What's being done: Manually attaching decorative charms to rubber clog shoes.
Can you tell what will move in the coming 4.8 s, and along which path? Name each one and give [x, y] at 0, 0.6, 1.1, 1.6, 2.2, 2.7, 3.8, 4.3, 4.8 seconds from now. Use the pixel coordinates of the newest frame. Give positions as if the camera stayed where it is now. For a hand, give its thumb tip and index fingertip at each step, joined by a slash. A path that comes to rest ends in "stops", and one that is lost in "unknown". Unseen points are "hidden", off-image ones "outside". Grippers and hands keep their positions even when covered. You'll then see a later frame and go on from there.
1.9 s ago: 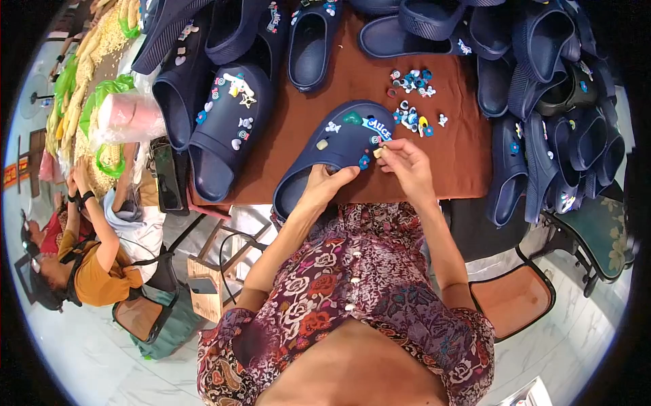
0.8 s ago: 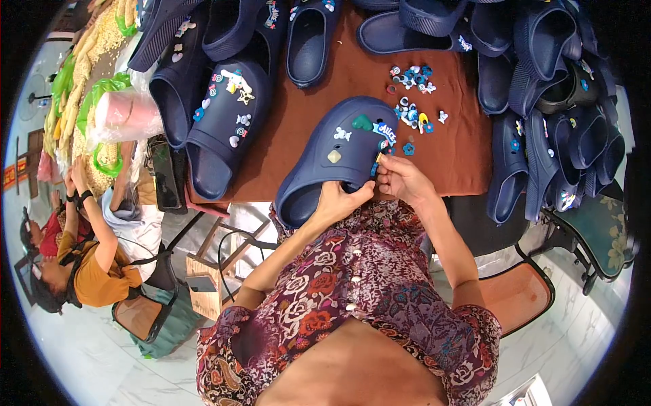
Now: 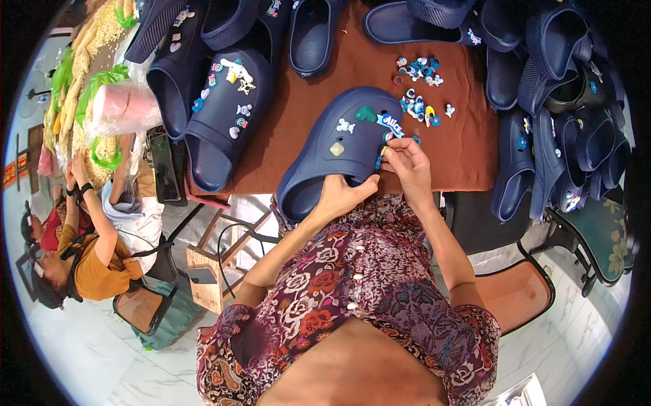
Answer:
navy clog with Alice and green heart charms: [339, 151] [341, 151] [337, 145] [337, 144] [332, 149] [334, 152] [337, 157] [336, 159] [340, 165]
small pale yellow charm: [384, 151] [384, 151] [368, 143] [372, 142] [368, 147] [381, 162] hidden hidden hidden
small white and pale blue charm: hidden hidden hidden hidden [438, 86] [406, 122] [376, 154] [372, 157] [376, 161]
left hand: [375, 179]/[368, 161] [377, 179]/[370, 160] [343, 154]/[343, 147] [335, 145]/[350, 143] [337, 152]/[340, 143] [366, 176]/[352, 148] [378, 188]/[368, 160] [376, 189]/[368, 163] [374, 192]/[367, 167]
right hand: [388, 149]/[388, 147] [384, 151]/[385, 151] [409, 133]/[412, 128] [425, 119]/[425, 110] [437, 91]/[441, 80] [401, 129]/[411, 118] [375, 159]/[381, 154] [378, 159]/[378, 151] [381, 160]/[405, 115]

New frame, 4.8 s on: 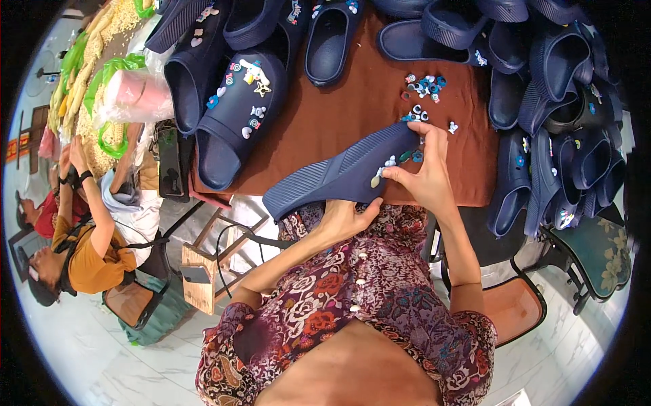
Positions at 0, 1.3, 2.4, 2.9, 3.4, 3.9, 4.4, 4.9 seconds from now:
navy clog with Alice and green heart charms: [346, 173] [345, 168] [343, 166] [344, 168] [346, 163] [343, 158] stops
small pale yellow charm: hidden hidden hidden hidden [390, 176] [381, 165] [378, 156] [374, 162]
small white and pale blue charm: [381, 171] [369, 163] [365, 163] [364, 164] [359, 157] [344, 142] [339, 135] [335, 138]
left hand: [377, 201]/[372, 176] [381, 199]/[377, 175] [379, 197]/[372, 171] [378, 199]/[373, 175] [373, 192]/[364, 167] [353, 164]/[350, 152] [363, 176]/[360, 159] [357, 184]/[351, 163]
right hand: [387, 170]/[412, 128] [369, 181]/[374, 173] [375, 167]/[379, 161] [374, 168]/[379, 163] [418, 145]/[416, 137] [411, 146]/[411, 136] [398, 137]/[400, 125] [399, 135]/[405, 119]

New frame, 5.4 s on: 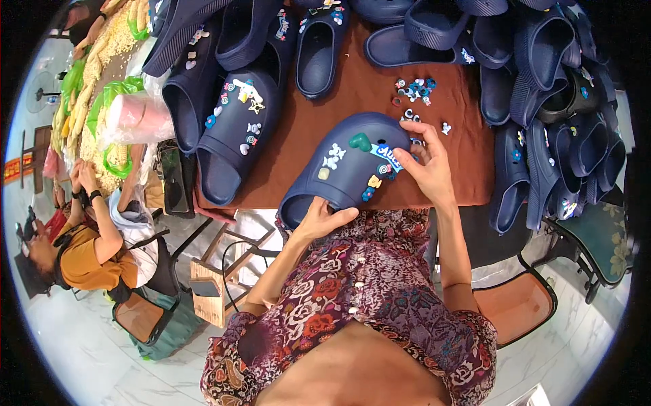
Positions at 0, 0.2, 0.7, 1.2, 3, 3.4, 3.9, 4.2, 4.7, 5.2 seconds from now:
navy clog with Alice and green heart charms: [344, 166] [345, 172] [342, 175] [342, 177] [333, 174] [332, 174] [335, 175] [336, 177] [339, 181] [334, 183]
small pale yellow charm: [374, 182] [375, 186] [374, 186] [375, 184] [358, 177] [358, 176] [362, 180] [367, 184] [374, 192] [378, 192]
small white and pale blue charm: [330, 162] [333, 166] [335, 165] [337, 163] [318, 161] [318, 161] [322, 164] [326, 167] [339, 173] [348, 174]
pink and white charm: hidden hidden hidden hidden hidden hidden [424, 144] [422, 146] [417, 151] [399, 161]
left hand: [354, 211]/[344, 176] [354, 201]/[347, 178] [354, 203]/[345, 178] [352, 195]/[342, 177] [322, 172]/[327, 165] [321, 172]/[327, 164] [329, 181]/[336, 168] [333, 186]/[341, 175] [346, 194]/[353, 184] [359, 196]/[361, 182]
right hand: [396, 151]/[402, 127] [394, 156]/[399, 132] [388, 168]/[388, 154] [392, 166]/[387, 153] [434, 144]/[434, 132] [443, 147]/[444, 137] [425, 150]/[429, 141] [430, 145]/[431, 138] [420, 150]/[418, 144] [399, 160]/[393, 156]

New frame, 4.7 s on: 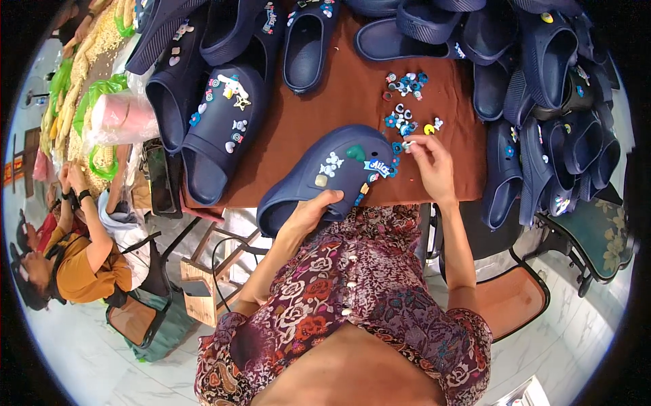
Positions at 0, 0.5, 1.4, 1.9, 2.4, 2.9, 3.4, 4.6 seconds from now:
navy clog with Alice and green heart charms: [328, 178] [322, 181] [321, 183] [323, 175] [325, 175] [324, 178] [322, 175] [313, 183]
small white and pale blue charm: [328, 170] [336, 170] [346, 183] [342, 178] [322, 164] stops
pink and white charm: [408, 146] [389, 157] [387, 162] [383, 157] [370, 150] [372, 153] [369, 150] hidden
left hand: [336, 191]/[343, 181] [349, 194]/[351, 178] [354, 210]/[350, 186] [351, 202]/[349, 177] [331, 183]/[339, 169] [329, 184]/[338, 172] [330, 177]/[335, 163] [348, 212]/[343, 194]
right hand: [411, 146]/[409, 139] [390, 156]/[383, 152] [387, 163]/[386, 128] [382, 160]/[378, 125] [385, 163]/[378, 139] [382, 160]/[373, 145] [380, 155]/[371, 141] [364, 161]/[361, 145]

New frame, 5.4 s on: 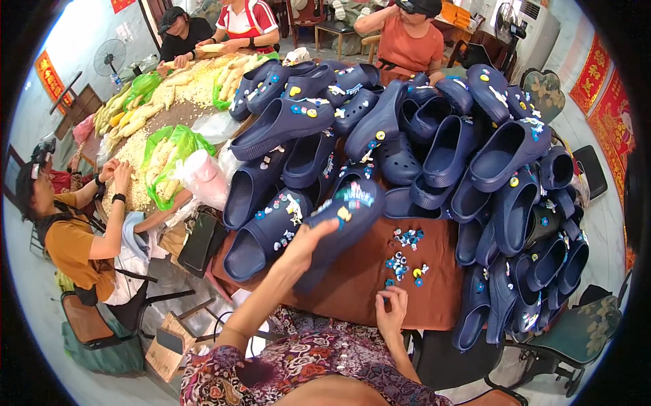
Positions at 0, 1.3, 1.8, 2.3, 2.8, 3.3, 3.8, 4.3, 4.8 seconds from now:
navy clog with Alice and green heart charms: [341, 225] [353, 119] [350, 198] [350, 198] [350, 198] [350, 198] [340, 200] [351, 113] [346, 102]
small pale yellow charm: [344, 214] [361, 106] [357, 184] [357, 184] [357, 184] [357, 184] [352, 190] [359, 95] hidden
navy clog with white character and Alice charms: [509, 154] [509, 154] [509, 154] [509, 154] [503, 152] [482, 189] [446, 193] [449, 217] [433, 228]
left hand: [338, 222]/[339, 213] [353, 133]/[347, 127] [392, 190]/[395, 170] [426, 201]/[433, 173] [362, 231]/[371, 210] [349, 235]/[356, 223] [340, 224]/[335, 215] [354, 135]/[344, 127] [359, 124]/[346, 107]
right hand: [379, 297]/[383, 294] [373, 296]/[377, 294] [374, 297]/[378, 294] [448, 230]/[461, 220] [477, 179]/[482, 175] [443, 246]/[457, 227] [423, 259]/[436, 239] [421, 284]/[432, 260] [412, 294]/[425, 270]

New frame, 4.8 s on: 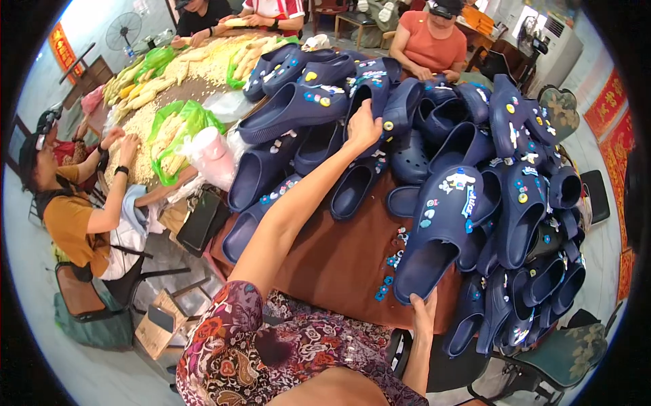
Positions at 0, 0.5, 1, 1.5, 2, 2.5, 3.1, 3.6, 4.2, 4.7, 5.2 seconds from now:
navy clog with white character and Alice charms: [439, 231] [386, 209] [281, 192] [287, 184] [278, 186] stops
navy clog with yellow and white charms: [507, 114] [507, 114] [507, 114] [507, 114] [507, 114] [507, 114] [507, 114] [507, 114] [507, 114] [512, 116] [511, 162]
left hand: [380, 118]/[368, 99] [342, 218]/[339, 192] [254, 215]/[247, 192] [240, 194]/[238, 181] [226, 198]/[221, 182] [339, 272]/[346, 266] [341, 284]/[349, 280] [376, 231]/[387, 222] [434, 189]/[438, 170] [429, 206]/[440, 172] [436, 225]/[440, 184]
right hand: [412, 296]/[426, 272] [370, 283]/[380, 254] [260, 249]/[267, 233] [280, 224]/[299, 204] [290, 236]/[304, 215] [405, 267]/[412, 258] [496, 232]/[511, 226] [516, 229]/[528, 220] [497, 201]/[511, 187] [493, 144]/[518, 128] [496, 201]/[533, 189]

